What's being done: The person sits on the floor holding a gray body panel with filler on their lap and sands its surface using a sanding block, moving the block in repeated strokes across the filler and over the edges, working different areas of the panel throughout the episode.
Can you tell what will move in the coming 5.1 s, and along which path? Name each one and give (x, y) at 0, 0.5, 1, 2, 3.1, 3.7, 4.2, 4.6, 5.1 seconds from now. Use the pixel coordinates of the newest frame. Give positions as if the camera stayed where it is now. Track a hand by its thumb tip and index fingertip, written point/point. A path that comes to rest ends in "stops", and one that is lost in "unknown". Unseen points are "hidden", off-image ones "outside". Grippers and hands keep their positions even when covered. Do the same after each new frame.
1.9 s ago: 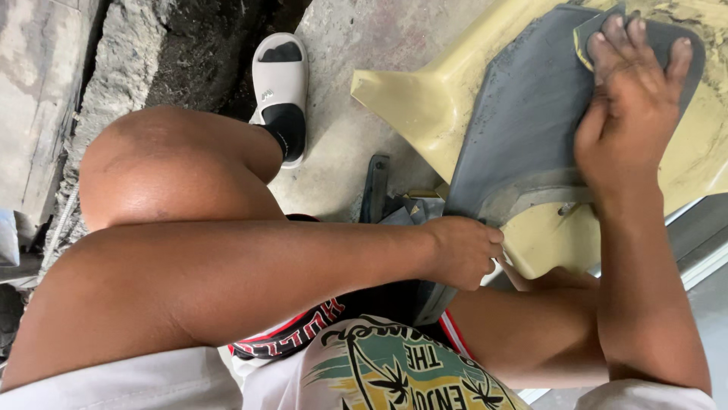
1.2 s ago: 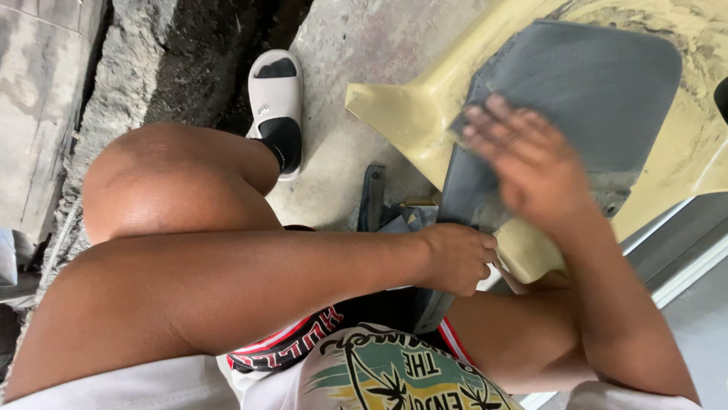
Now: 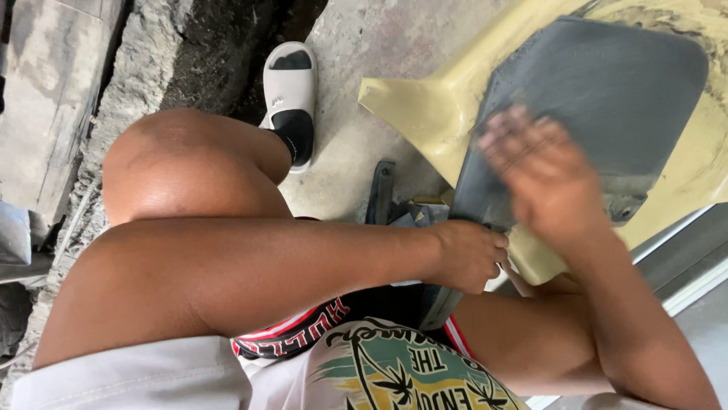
gray plastic body panel: (582, 120) (592, 126) (577, 124) (561, 138) (539, 137) (533, 134) (629, 123) (615, 119) (520, 141)
sandpaper-wrapped sanding block: (500, 130) (494, 94) (459, 113) (579, 73) (586, 62) (564, 63) (529, 81) (503, 100) (552, 59)
right hand: (529, 163)/(491, 134) (530, 124)/(494, 94) (491, 138)/(459, 120) (603, 75)/(651, 53) (562, 90)/(588, 66) (551, 92)/(553, 65) (524, 91)/(519, 64) (509, 110)/(508, 86) (532, 92)/(522, 69)

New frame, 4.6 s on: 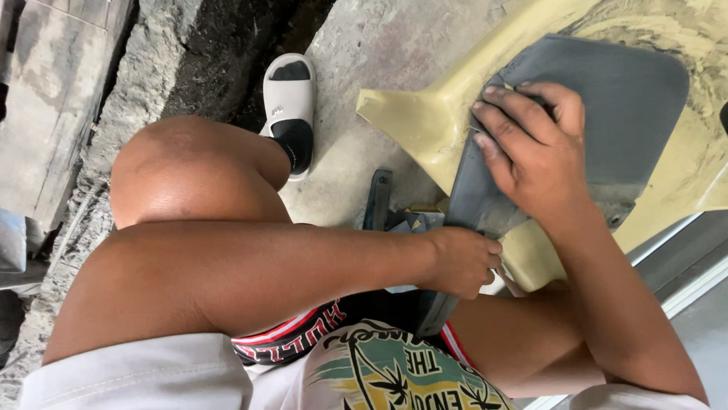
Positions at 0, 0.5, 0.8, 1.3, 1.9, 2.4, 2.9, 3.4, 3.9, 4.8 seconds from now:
gray plastic body panel: (603, 131) (513, 151) (524, 145) (510, 150) (505, 169) (525, 146) (515, 150) (507, 156) (512, 151) (530, 142)
sandpaper-wrapped sanding block: (495, 112) (541, 74) (562, 70) (547, 62) (519, 87) (554, 73) (532, 85) (514, 94) (539, 66) (551, 46)
right hand: (501, 122)/(500, 99) (523, 105)/(513, 83) (541, 96)/(531, 71) (532, 94)/(520, 69) (514, 104)/(504, 85) (561, 100)/(551, 62) (541, 118)/(514, 91) (533, 119)/(500, 94) (552, 107)/(527, 69) (551, 95)/(525, 68)

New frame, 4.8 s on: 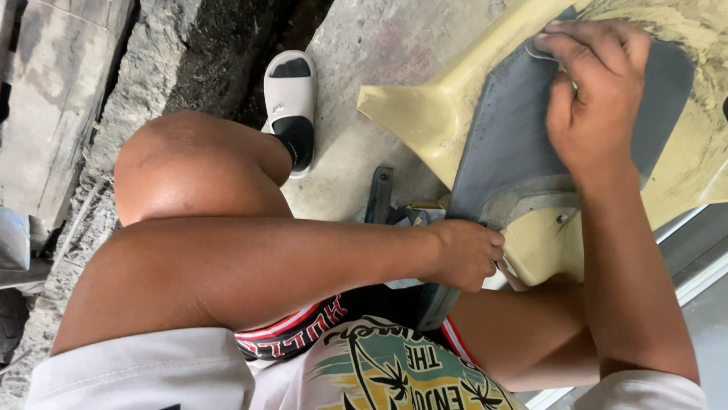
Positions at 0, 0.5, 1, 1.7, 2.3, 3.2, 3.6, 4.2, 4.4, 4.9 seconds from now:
gray plastic body panel: (532, 137) (615, 115) (538, 136) (528, 137) (529, 137) (605, 126) (526, 139) (613, 124) (515, 142) (616, 113)
sandpaper-wrapped sanding block: (553, 39) (500, 95) (558, 44) (540, 43) (546, 46) (490, 87) (547, 48) (497, 86) (541, 52) (496, 95)
right hand: (554, 89)/(527, 62) (545, 111)/(517, 83) (561, 88)/(529, 51) (558, 92)/(528, 67) (556, 97)/(526, 72) (528, 102)/(503, 80) (555, 83)/(527, 57) (534, 96)/(508, 77) (558, 91)/(532, 64) (533, 112)/(511, 88)

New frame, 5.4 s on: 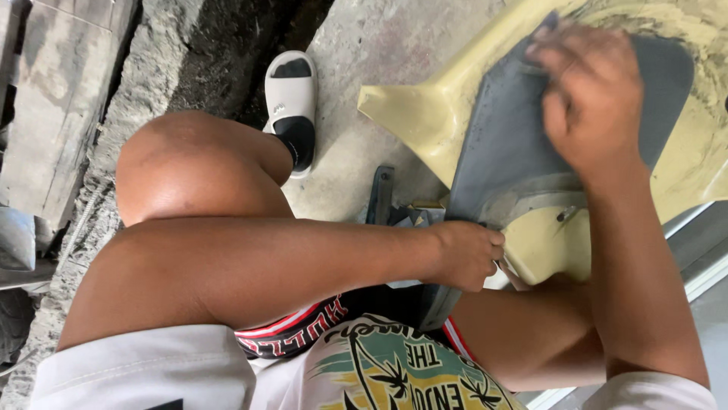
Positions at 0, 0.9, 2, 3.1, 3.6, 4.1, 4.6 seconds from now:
gray plastic body panel: (529, 137) (542, 134) (584, 118) (522, 135) (568, 119) (568, 122) (568, 98)
sandpaper-wrapped sanding block: (543, 46) (594, 64) (506, 104) (561, 89) (490, 143) (480, 159) (501, 147)
left hand: (450, 271)/(455, 273) (438, 269)/(445, 272) (432, 264)/(442, 266) stops
right hand: (540, 99)/(515, 74) (586, 112)/(571, 69) (530, 126)/(507, 83) (555, 140)/(535, 94) (513, 167)/(480, 135) (511, 187)/(475, 166) (510, 177)/(482, 166)

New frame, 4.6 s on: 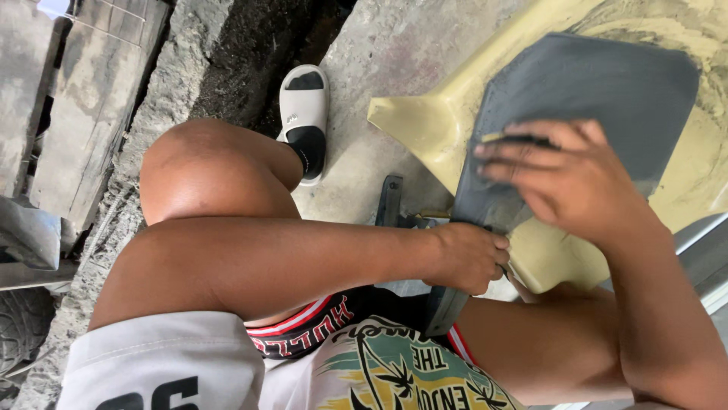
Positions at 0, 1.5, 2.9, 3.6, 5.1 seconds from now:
gray plastic body panel: (574, 108) (550, 143) (513, 169) (606, 106) (619, 120)
sandpaper-wrapped sanding block: (505, 155) (606, 79) (534, 122) (522, 140) (516, 133)
left hand: (444, 269)/(453, 274) (444, 269)/(456, 271) (444, 270)/(458, 274) (444, 271)/(457, 274) (455, 277)/(471, 282)
right hand: (515, 185)/(487, 174) (669, 62)/(611, 63) (511, 142)/(513, 122) (496, 163)/(493, 146) (495, 148)/(494, 116)

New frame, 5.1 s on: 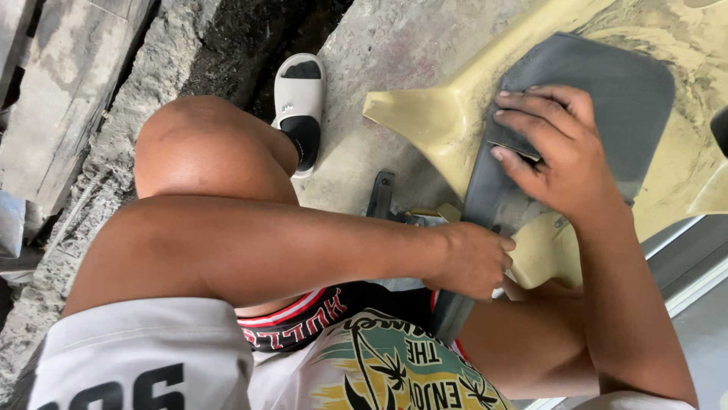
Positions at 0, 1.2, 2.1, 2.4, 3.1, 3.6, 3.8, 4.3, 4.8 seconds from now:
gray plastic body panel: (610, 125) (518, 140) (566, 126) (538, 133) (597, 134) (504, 142) (578, 130) (522, 136) (588, 135)
sandpaper-wrapped sanding block: (516, 131) (561, 103) (486, 155) (603, 64) (509, 115) (548, 57) (485, 125) (569, 35) (496, 126)
left hand: (446, 274)/(461, 279) (449, 266)/(452, 265) (448, 274)/(447, 271) (444, 270)/(445, 268) (445, 269)/(444, 268) (444, 264)/(445, 268) stops
right hand: (495, 145)/(496, 113) (547, 118)/(539, 95) (489, 172)/(478, 150) (579, 84)/(567, 55) (496, 139)/(481, 120) (531, 95)/(517, 65) (482, 147)/(470, 130) (558, 60)/(546, 36) (499, 151)/(484, 133)

